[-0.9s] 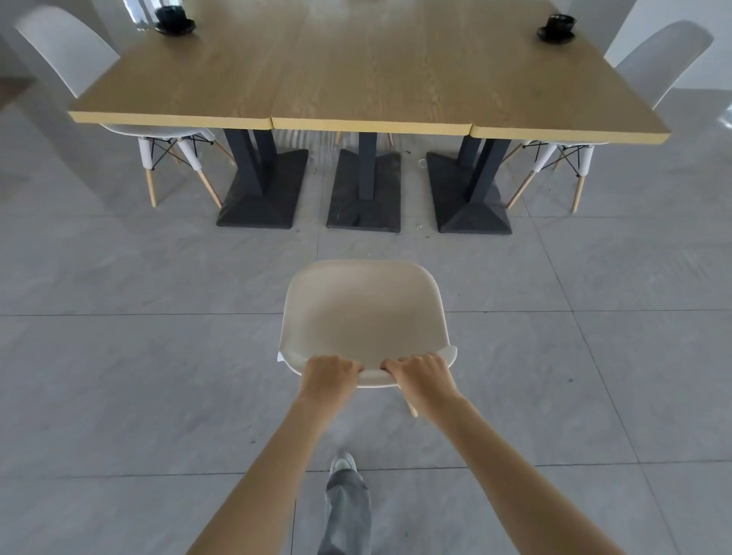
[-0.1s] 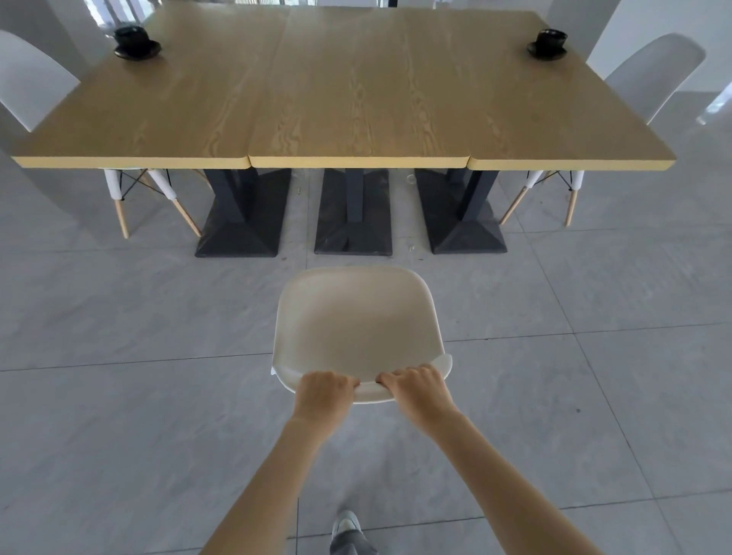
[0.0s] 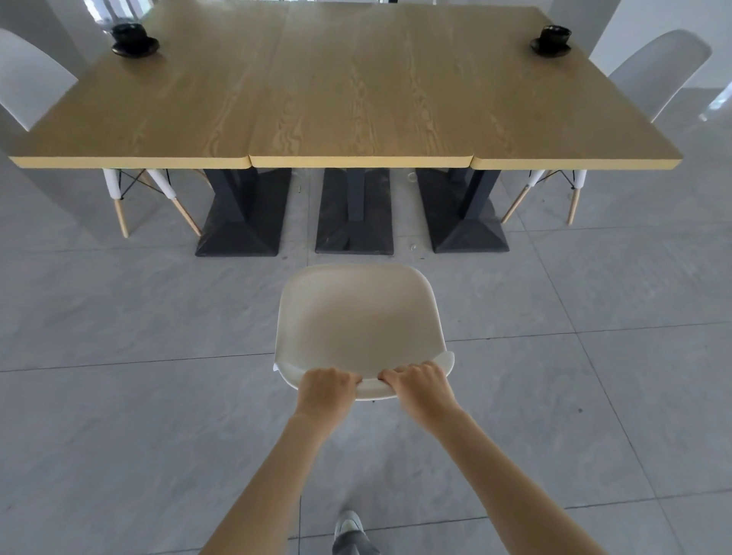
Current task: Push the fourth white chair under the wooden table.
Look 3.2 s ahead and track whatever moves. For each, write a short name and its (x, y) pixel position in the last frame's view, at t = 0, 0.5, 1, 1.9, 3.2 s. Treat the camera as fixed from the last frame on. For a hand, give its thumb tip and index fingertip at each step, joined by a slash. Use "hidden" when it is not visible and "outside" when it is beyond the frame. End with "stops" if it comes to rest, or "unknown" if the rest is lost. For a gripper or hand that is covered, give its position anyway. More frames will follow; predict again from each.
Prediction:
white plastic chair with wooden legs: (361, 331) (354, 302) (354, 267) (358, 202) (358, 183)
left hand: (333, 427)/(340, 409) (335, 348)/(343, 351) (335, 307)/(343, 311) (341, 234)/(349, 240) (351, 217)/(351, 212)
right hand: (407, 411)/(393, 399) (396, 364)/(379, 355) (393, 342)/(380, 328) (393, 266)/(382, 252) (371, 214)/(375, 216)

